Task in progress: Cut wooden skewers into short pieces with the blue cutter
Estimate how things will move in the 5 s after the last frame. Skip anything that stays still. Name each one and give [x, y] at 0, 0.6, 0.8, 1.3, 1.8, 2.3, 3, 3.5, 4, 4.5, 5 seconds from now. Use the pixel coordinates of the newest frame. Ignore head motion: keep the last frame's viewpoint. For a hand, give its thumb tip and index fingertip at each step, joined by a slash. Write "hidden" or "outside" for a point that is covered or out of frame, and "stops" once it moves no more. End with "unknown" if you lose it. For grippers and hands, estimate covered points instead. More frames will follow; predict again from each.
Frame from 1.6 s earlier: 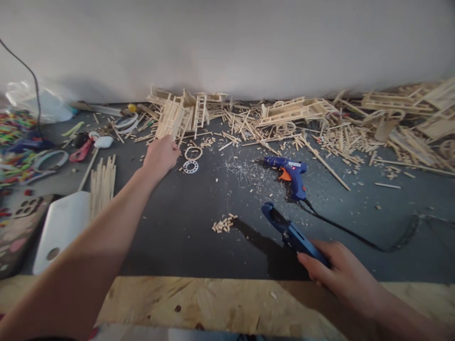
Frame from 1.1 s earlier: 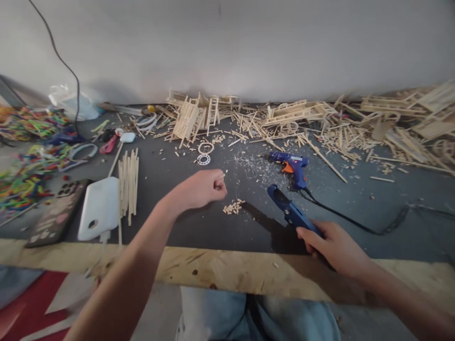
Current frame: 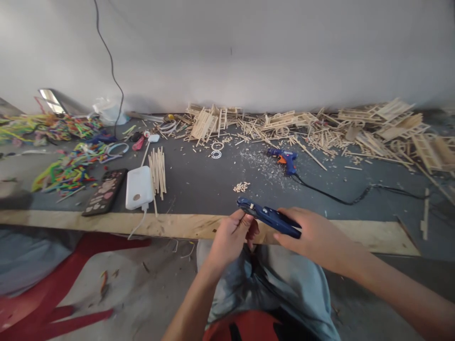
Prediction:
blue cutter: [270, 218] [271, 213] [269, 212] [266, 206] [278, 203] [269, 212] [269, 212] [269, 208] [273, 204] [281, 195] [282, 197]
short wooden skewer stub: [250, 209] [252, 205] [250, 204] [246, 204] [249, 204] [250, 207] [252, 205] [251, 203] [251, 201] [199, 173] hidden
left hand: [254, 212]/[254, 228] [255, 211]/[259, 223] [253, 209]/[258, 221] [252, 206]/[254, 216] [253, 207]/[255, 212] [251, 208]/[251, 217] [251, 207]/[255, 216] [250, 203]/[252, 217] [250, 202]/[254, 211] [201, 175]/[202, 178] [199, 155]/[200, 154]
right hand: [279, 232]/[274, 224] [281, 227]/[276, 223] [277, 224]/[277, 225] [271, 215]/[281, 226] [281, 214]/[289, 223] [276, 225]/[279, 221] [275, 223]/[283, 228] [274, 219]/[284, 227] [278, 213]/[292, 222] [284, 204]/[295, 216] [285, 204]/[296, 216]

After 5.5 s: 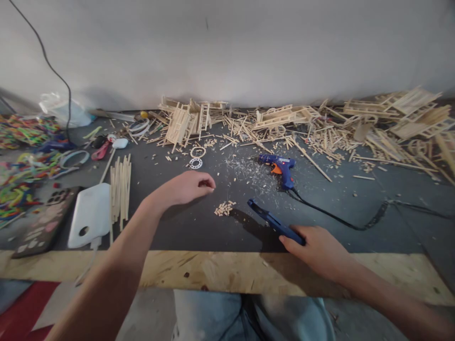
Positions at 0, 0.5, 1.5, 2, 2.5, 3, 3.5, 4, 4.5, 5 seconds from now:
blue cutter: [277, 224] [278, 223] [280, 222] [280, 222] [280, 221] [281, 222] [304, 218] [306, 213] [302, 213] [284, 225]
long wooden skewer: hidden hidden hidden [128, 196] [148, 194] [174, 191] [217, 222] [227, 230] [228, 248] [214, 232]
left hand: [210, 189]/[212, 190] [235, 179]/[237, 184] [130, 206]/[128, 207] [137, 201]/[124, 207] unknown
right hand: [280, 236]/[295, 252] [282, 236]/[294, 251] [283, 237]/[292, 251] [282, 237]/[289, 250] [282, 237]/[291, 251] [282, 237]/[290, 250] [285, 242]/[288, 240] [281, 236]/[284, 230] [279, 241]/[281, 235] [282, 246]/[279, 247]

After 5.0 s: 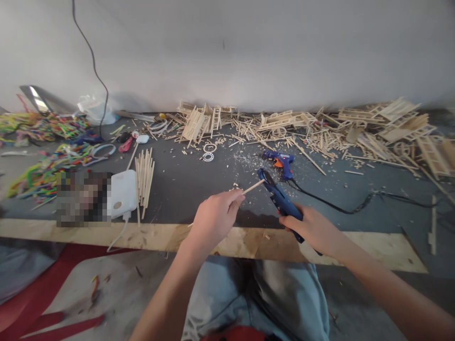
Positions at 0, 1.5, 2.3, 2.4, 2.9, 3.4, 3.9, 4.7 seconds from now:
blue cutter: [283, 202] [253, 173] [248, 170] [249, 169] [265, 172] [297, 178] [276, 204] [264, 213]
long wooden skewer: [227, 202] [207, 175] [203, 174] [204, 174] [210, 194] [220, 215] [233, 229] [238, 238]
left hand: [242, 200]/[246, 206] [222, 168]/[223, 173] [218, 168]/[219, 174] [218, 167]/[218, 174] [222, 181]/[225, 187] [231, 204]/[236, 208] [244, 215]/[249, 203] [244, 219]/[250, 213]
right hand: [281, 217]/[278, 220] [247, 176]/[256, 186] [242, 174]/[254, 187] [242, 172]/[255, 184] [258, 177]/[270, 190] [295, 187]/[286, 195] [276, 221]/[271, 208] [267, 228]/[266, 217]

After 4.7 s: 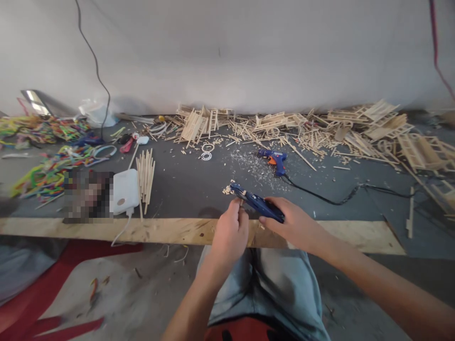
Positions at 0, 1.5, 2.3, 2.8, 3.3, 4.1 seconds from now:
blue cutter: [259, 205] [249, 203] [251, 203] [255, 201] [258, 204] [254, 197]
long wooden skewer: [235, 227] [231, 235] [230, 235] [230, 235] [225, 233] [223, 227]
left hand: [240, 210]/[246, 205] [235, 208]/[241, 210] [234, 206]/[242, 210] [236, 206]/[243, 210] [236, 206]/[243, 208] [227, 200]/[230, 202]
right hand: [261, 218]/[260, 209] [249, 210]/[266, 220] [252, 209]/[268, 221] [258, 206]/[272, 220] [260, 212]/[268, 217] [255, 205]/[259, 199]

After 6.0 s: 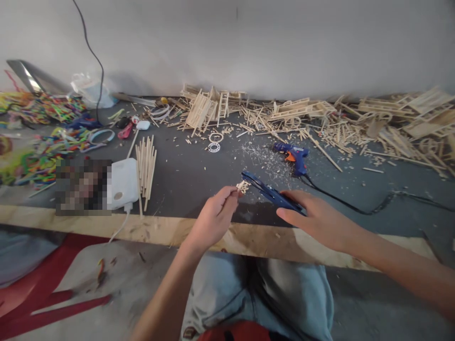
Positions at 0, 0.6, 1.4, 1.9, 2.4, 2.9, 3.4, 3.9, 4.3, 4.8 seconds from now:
blue cutter: [274, 195] [271, 210] [266, 213] [267, 215] [262, 215] [263, 216] [265, 213] [270, 202] [276, 197] [280, 197]
long wooden skewer: [218, 210] [227, 229] [228, 237] [227, 236] [228, 242] [227, 250] [233, 247] [230, 241] [199, 190] [201, 166]
left hand: [235, 194]/[243, 199] [244, 210]/[247, 221] [244, 211]/[249, 222] [247, 212]/[251, 223] [245, 213]/[247, 224] [248, 216]/[251, 226] [249, 210]/[252, 221] [248, 205]/[251, 218] [221, 173]/[218, 178] [216, 154]/[216, 156]
right hand: [276, 208]/[273, 207] [273, 224]/[270, 211] [270, 223]/[272, 229] [270, 225]/[272, 224] [265, 223]/[272, 224] [264, 224]/[277, 231] [265, 217]/[278, 233] [273, 206]/[287, 224] [279, 201]/[291, 220] [283, 201]/[294, 221]

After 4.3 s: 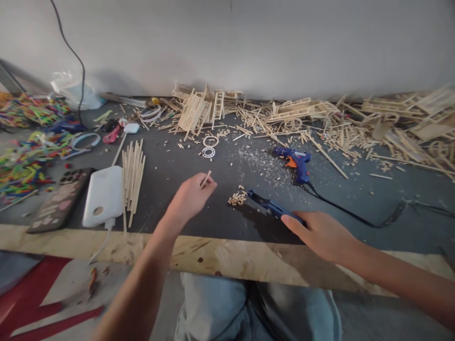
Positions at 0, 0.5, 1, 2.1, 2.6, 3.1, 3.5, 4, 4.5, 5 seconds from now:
blue cutter: [277, 210] [282, 210] [283, 211] [274, 230] [269, 224] [278, 214] [280, 227] [280, 232] [277, 233] [272, 225]
long wooden skewer: [191, 204] [195, 174] [209, 212] [252, 262] [248, 263] [245, 263] [241, 261] stops
left hand: [216, 183]/[213, 188] [211, 161]/[211, 163] [238, 195]/[229, 207] [257, 235]/[263, 244] unknown
right hand: [282, 216]/[295, 236] [286, 215]/[298, 237] [287, 216]/[302, 239] [279, 243]/[287, 240] [272, 230]/[288, 239] [282, 220]/[298, 236] [284, 235]/[295, 239] [288, 243]/[288, 233] [281, 241]/[292, 241] [274, 230]/[292, 242]

